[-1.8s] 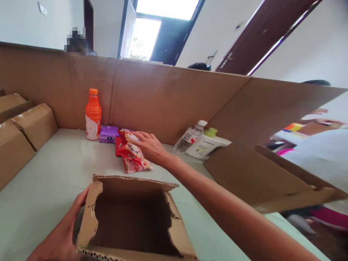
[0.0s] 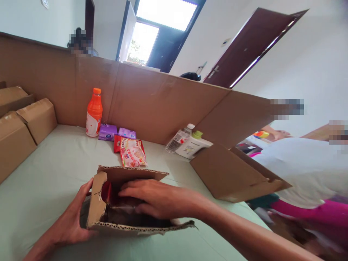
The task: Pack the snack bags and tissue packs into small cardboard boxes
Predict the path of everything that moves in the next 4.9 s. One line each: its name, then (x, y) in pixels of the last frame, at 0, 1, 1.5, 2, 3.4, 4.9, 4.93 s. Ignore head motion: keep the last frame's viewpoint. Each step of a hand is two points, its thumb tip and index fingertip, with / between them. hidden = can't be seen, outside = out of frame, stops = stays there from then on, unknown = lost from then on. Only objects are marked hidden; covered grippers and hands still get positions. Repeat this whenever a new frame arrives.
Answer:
small cardboard box: (130, 203) (131, 211) (131, 215) (136, 206) (73, 175) (56, 122) (56, 122)
red snack bag: (117, 199) (125, 202) (125, 202) (125, 202) hidden hidden hidden
right hand: (137, 206)/(118, 198) (160, 164)/(154, 166) (149, 161)/(145, 157) (209, 252)/(171, 210) (103, 162)/(99, 152) (206, 159)/(205, 149) (217, 160)/(219, 150)

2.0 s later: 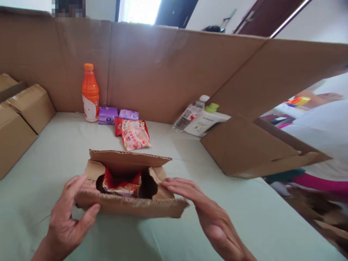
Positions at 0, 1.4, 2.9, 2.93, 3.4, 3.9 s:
small cardboard box: (130, 187) (75, 161) (49, 113) stops
longer cardboard box: (256, 149) (256, 149) (256, 149) (256, 149) (254, 147) (188, 158)
left hand: (93, 204)/(85, 178) (61, 185)/(54, 170) (104, 175)/(100, 162) (108, 178)/(104, 164) (140, 212)/(139, 188) (122, 199)/(112, 163)
right hand: (203, 228)/(167, 189) (99, 147)/(95, 137) (214, 133)/(214, 122) (228, 132)/(231, 122) (269, 139)/(283, 134) (219, 172)/(214, 176)

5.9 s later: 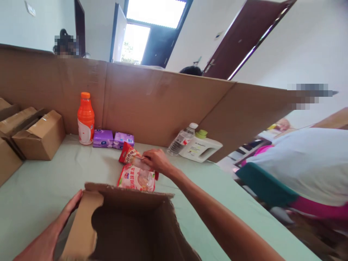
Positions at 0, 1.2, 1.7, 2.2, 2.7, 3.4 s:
longer cardboard box: (125, 225) outside (120, 258) (112, 223) (112, 224) (122, 246)
red snack bag: (136, 159) (120, 209) (106, 214) stops
pink and white snack bag: (137, 179) (137, 179) (137, 179) (137, 179) (135, 196) outside
left hand: (75, 246)/(78, 192) (70, 222)/(82, 177) (63, 230)/(87, 192) (72, 192)/(79, 175) (70, 193)/(76, 177) (71, 205)/(80, 180)
right hand: (144, 158)/(146, 161) (154, 240)/(166, 260) (129, 225)/(131, 232) (160, 178)/(151, 169) unknown

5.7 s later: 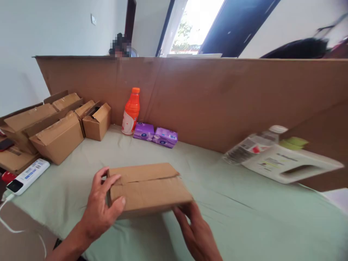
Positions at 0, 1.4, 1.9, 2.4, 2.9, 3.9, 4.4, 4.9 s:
longer cardboard box: (147, 190) (71, 143) stops
right hand: (173, 206)/(172, 195) (87, 178)/(90, 166) (116, 220)/(116, 202) (138, 234)/(139, 210) (139, 233)/(139, 210) outside (78, 126)/(75, 129) unknown

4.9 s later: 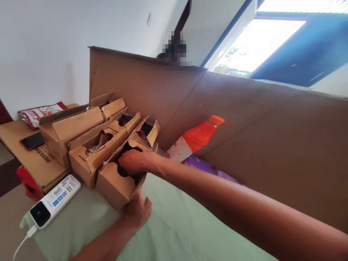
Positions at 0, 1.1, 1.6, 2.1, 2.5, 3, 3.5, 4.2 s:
red snack bag: hidden (116, 160) (115, 168) (117, 165) (121, 149) (221, 204) (215, 201) (215, 201)
left hand: (147, 201)/(141, 179) (145, 196)/(142, 176) (146, 200)/(140, 177) (144, 197)/(138, 176) (142, 195)/(136, 175) (144, 190)/(138, 173) (144, 195)/(138, 176) (146, 202)/(150, 191)

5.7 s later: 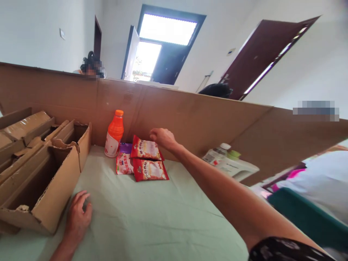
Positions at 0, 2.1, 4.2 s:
red and clear snack bag: hidden outside (141, 178)
right hand: (154, 136)/(150, 137) (3, 167)/(3, 172) (146, 161)/(145, 166)

